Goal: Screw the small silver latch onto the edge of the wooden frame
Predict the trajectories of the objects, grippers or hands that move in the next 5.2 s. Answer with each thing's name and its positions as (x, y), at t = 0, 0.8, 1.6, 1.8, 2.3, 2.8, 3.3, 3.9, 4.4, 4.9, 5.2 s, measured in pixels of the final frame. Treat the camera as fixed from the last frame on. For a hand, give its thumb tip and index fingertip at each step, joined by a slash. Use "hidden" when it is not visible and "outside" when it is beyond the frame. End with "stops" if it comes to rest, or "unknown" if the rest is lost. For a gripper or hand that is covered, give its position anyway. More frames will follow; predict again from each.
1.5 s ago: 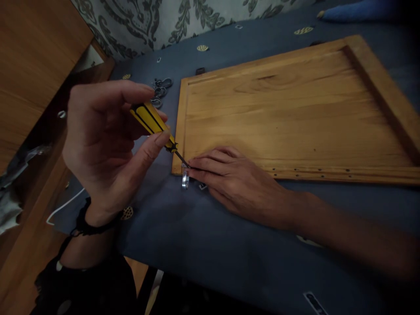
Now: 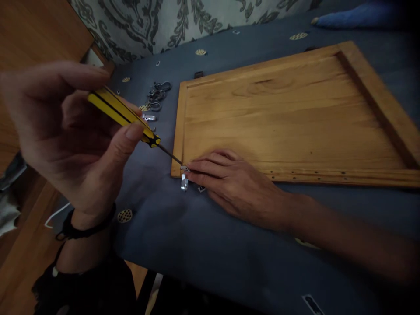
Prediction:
yellow and black screwdriver: (138, 129) (158, 138) (158, 138) (158, 138) (159, 139) (129, 126) (158, 139) (159, 140) (141, 132) (148, 132) (160, 129)
left hand: (146, 130)/(96, 85) (172, 150)/(140, 88) (168, 141)/(146, 96) unknown

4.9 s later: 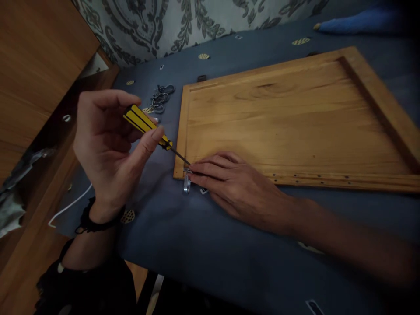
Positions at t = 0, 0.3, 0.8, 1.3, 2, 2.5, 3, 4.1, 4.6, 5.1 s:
yellow and black screwdriver: (158, 136) (168, 133) (193, 147) stops
left hand: (175, 135)/(139, 105) (175, 123)/(147, 115) (185, 134)/(175, 142) (194, 204)/(198, 156) (196, 197)/(198, 148) (197, 195)/(200, 148) (194, 191)/(197, 149) (196, 194)/(204, 145) (195, 194)/(200, 150) (193, 199)/(199, 153)
right hand: (203, 185)/(185, 179) (203, 184)/(186, 180) (204, 183)/(187, 180) (203, 183)/(186, 179) (211, 173)/(203, 181) (204, 179)/(193, 177) (207, 175)/(191, 182) (205, 178)/(191, 179) (203, 179)/(191, 178) (205, 182)/(190, 180)

